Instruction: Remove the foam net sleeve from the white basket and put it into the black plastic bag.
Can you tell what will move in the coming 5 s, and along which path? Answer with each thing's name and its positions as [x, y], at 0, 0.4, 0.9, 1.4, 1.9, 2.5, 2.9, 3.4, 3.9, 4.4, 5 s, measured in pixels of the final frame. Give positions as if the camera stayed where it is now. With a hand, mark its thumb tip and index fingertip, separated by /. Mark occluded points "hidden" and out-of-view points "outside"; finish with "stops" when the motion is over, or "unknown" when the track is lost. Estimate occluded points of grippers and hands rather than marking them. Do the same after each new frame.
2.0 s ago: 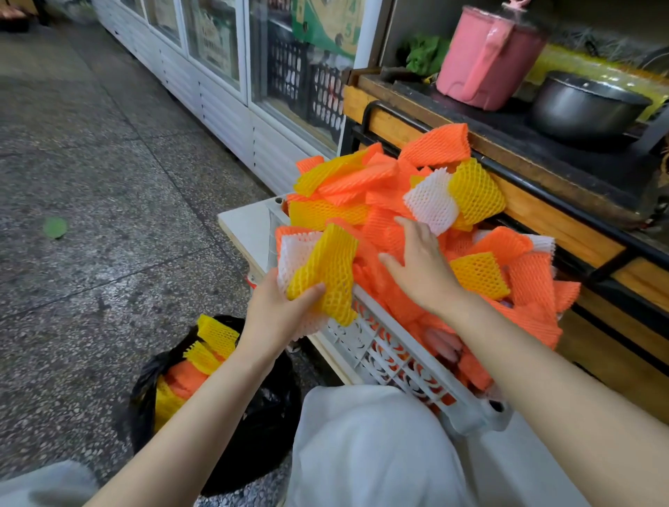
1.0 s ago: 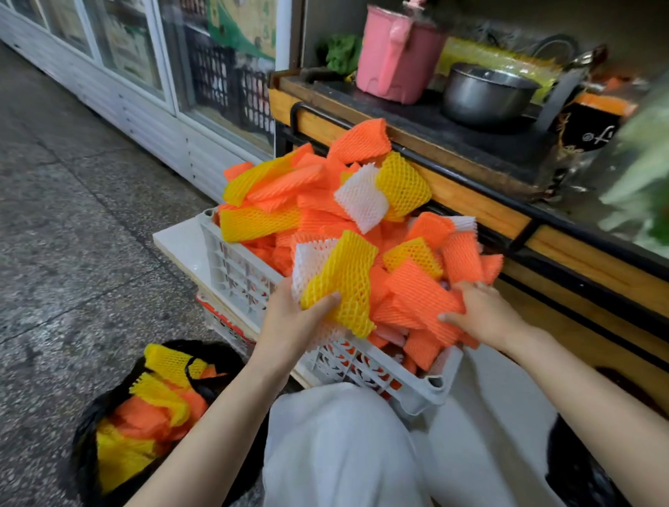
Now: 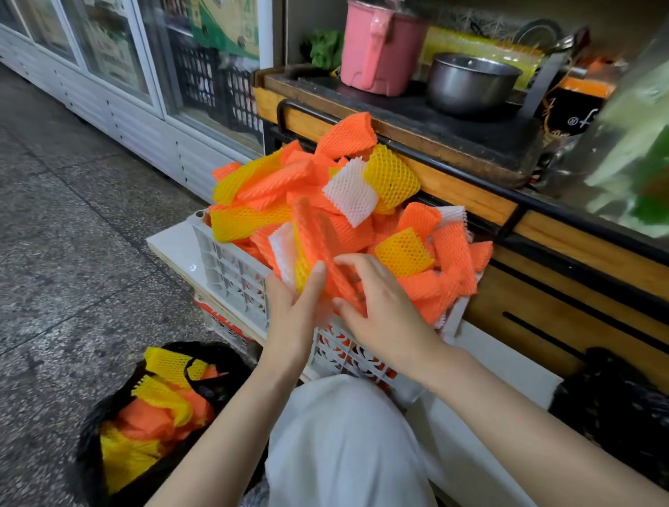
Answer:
stack of orange, yellow and white foam net sleeves: [308, 256] [267, 269] [267, 276] [294, 284] [264, 283] [237, 289] [252, 291] [258, 293] [246, 303] [175, 363] [119, 376]
left hand: [328, 262]/[309, 268] [284, 270]/[251, 267] [283, 274]/[251, 267] [313, 289]/[282, 282] [290, 282]/[253, 284] [253, 290]/[217, 282] [269, 298]/[257, 283] [266, 285]/[240, 279] [245, 298]/[222, 291] [190, 361]/[158, 361] [132, 364]/[92, 372]
right hand: [333, 297]/[330, 260] [366, 302]/[347, 267] [358, 256]/[344, 239] [415, 301]/[404, 277] [337, 276]/[352, 249] [276, 324]/[259, 286] [280, 314]/[270, 283] [327, 285]/[338, 257] [340, 273]/[347, 264] [190, 395]/[198, 333] [160, 392]/[155, 369]

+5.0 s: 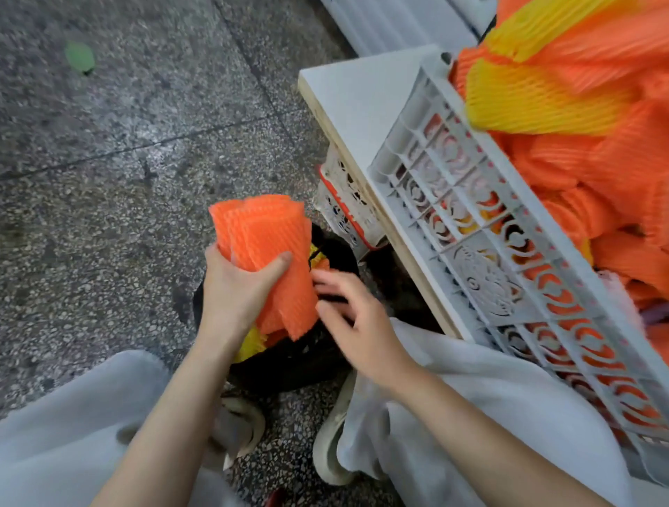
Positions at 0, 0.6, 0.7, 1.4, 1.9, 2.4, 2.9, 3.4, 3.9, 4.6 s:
stack of orange, yellow and white foam net sleeves: [267, 256] [260, 217] [266, 217] [323, 315] [324, 321] [326, 327] [357, 356] stops
second stack of orange, yellow and white foam net sleeves: [549, 23] [549, 23] [549, 23] [549, 23] [549, 23] [549, 23] [549, 23] [549, 23] [586, 52] [662, 102]
black plastic bag: [282, 340] [282, 330] [283, 328] [283, 308] [285, 316] [285, 322] [285, 329] stops
left hand: [288, 251]/[236, 236] [279, 218]/[227, 194] [288, 221]/[236, 195] [362, 320]/[340, 309] [324, 365]/[332, 333] [316, 360]/[318, 340] [408, 256]/[406, 234] [572, 82]/outside [589, 101]/[580, 44] outside
right hand: [316, 302]/[312, 268] [295, 282]/[312, 265] [309, 270]/[318, 263] [363, 261]/[357, 270] [382, 267]/[377, 273] [372, 280]/[372, 271] [503, 215]/[497, 183] [644, 72]/outside [660, 90]/[655, 53] outside

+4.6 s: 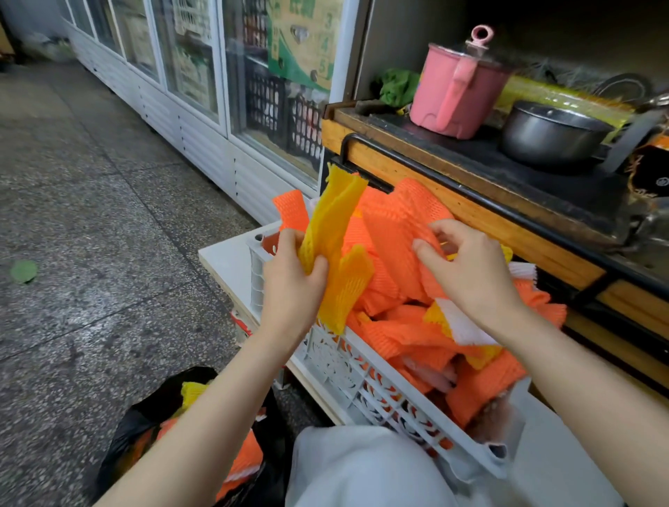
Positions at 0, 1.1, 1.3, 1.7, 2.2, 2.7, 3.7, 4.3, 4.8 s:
second stack of orange, yellow and white foam net sleeves: [337, 246] [338, 288] [347, 291] [338, 295] [276, 291] [290, 292] [345, 287] [359, 302] [323, 289]
left hand: [319, 252]/[313, 245] [318, 306]/[324, 303] [296, 305]/[324, 310] [295, 325]/[318, 318] [258, 314]/[247, 308] [286, 307]/[271, 300] [378, 307]/[362, 300] [387, 321]/[370, 310] [332, 313]/[299, 297]
right hand: [413, 238]/[415, 230] [341, 313]/[346, 277] [350, 316]/[352, 296] [335, 311]/[342, 299] [339, 282]/[375, 272] [369, 273]/[382, 258] [430, 326]/[458, 296] [395, 339]/[389, 332] [386, 370]/[404, 323]

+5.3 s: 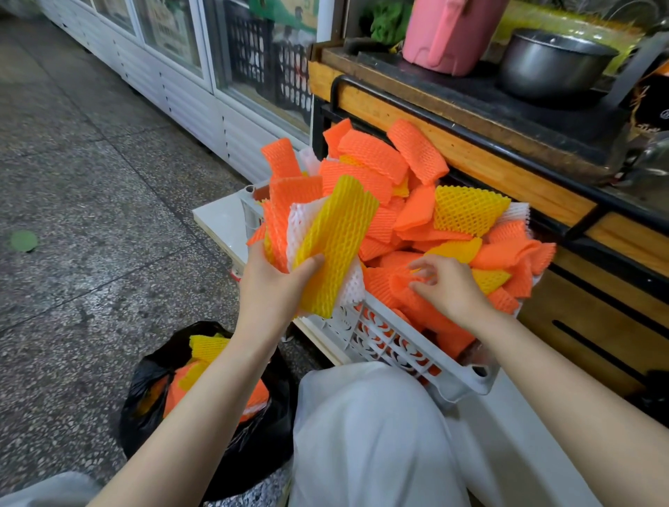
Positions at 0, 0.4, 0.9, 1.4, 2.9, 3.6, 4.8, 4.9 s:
second stack of orange, yellow and white foam net sleeves: [319, 246] [308, 256] [158, 286] [85, 301] [81, 314] [116, 289] [193, 357] [187, 363]
left hand: [325, 251]/[287, 238] [315, 260]/[288, 250] [257, 283]/[230, 269] [221, 293]/[191, 285] [211, 340]/[195, 342] [186, 335]/[146, 324] [232, 394]/[225, 381] [204, 389]/[197, 378]
right hand: [411, 278]/[409, 260] [382, 235]/[374, 196] [253, 292]/[275, 262] [235, 318]/[229, 266] [200, 380]/[206, 367] [247, 344]/[251, 349] [240, 394]/[233, 374] [241, 399]/[240, 375]

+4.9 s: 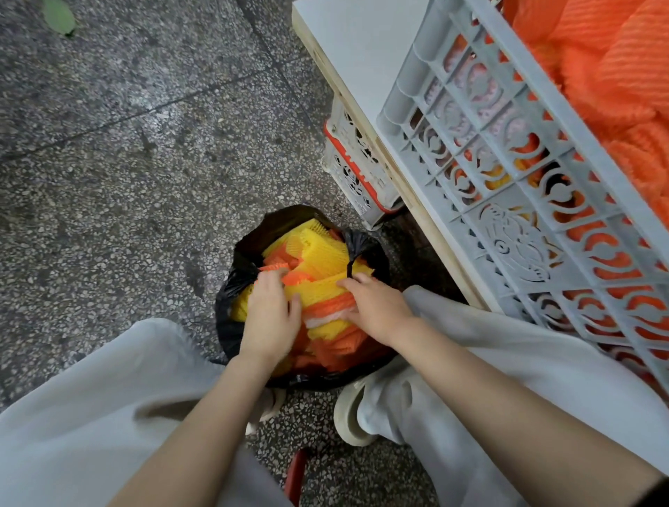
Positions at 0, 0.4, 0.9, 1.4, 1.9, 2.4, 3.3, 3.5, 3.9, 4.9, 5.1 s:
second stack of orange, yellow and white foam net sleeves: [324, 308] [327, 308] [591, 359] stops
black plastic bag: [303, 300] [306, 303] [306, 307] [318, 303] [321, 306] [315, 285] stops
left hand: [298, 289]/[288, 272] [287, 317]/[280, 305] [344, 326]/[329, 287] [332, 312]/[321, 278] [306, 297]/[291, 281] [635, 252]/[601, 224] outside outside outside outside outside
right hand: [339, 309]/[335, 277] [346, 299]/[356, 270] [340, 293]/[332, 279] [398, 257]/[387, 248] [404, 276]/[392, 253] outside outside outside outside outside outside

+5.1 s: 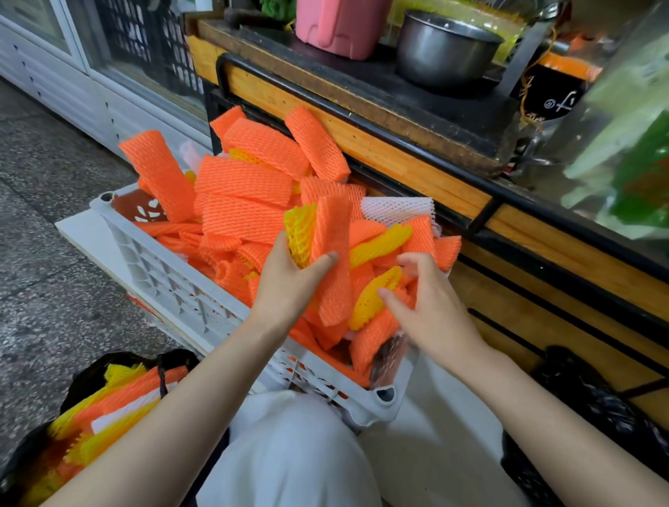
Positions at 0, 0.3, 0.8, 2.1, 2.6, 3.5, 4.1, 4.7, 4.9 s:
bunch of orange and yellow foam net sleeves: [322, 251] [312, 255] [322, 245] [43, 402] [94, 380] [50, 472] [56, 485] [41, 455] [41, 455]
black plastic bag: [110, 434] [110, 434] [110, 434] [110, 434] [110, 434] [91, 460] [95, 457] [91, 480] [91, 480]
left hand: [334, 250]/[315, 225] [326, 253]/[308, 229] [324, 232]/[304, 213] [43, 404]/[57, 397] [50, 432]/[44, 416] outside outside [78, 337]/[66, 324] [173, 272]/[158, 246]
right hand: [374, 294]/[392, 256] [362, 304]/[364, 279] [347, 241]/[347, 195] [39, 464]/[88, 357] [86, 409]/[131, 351] [55, 501]/[48, 478] [78, 478]/[55, 472] [127, 306]/[130, 288] [231, 245]/[228, 212]

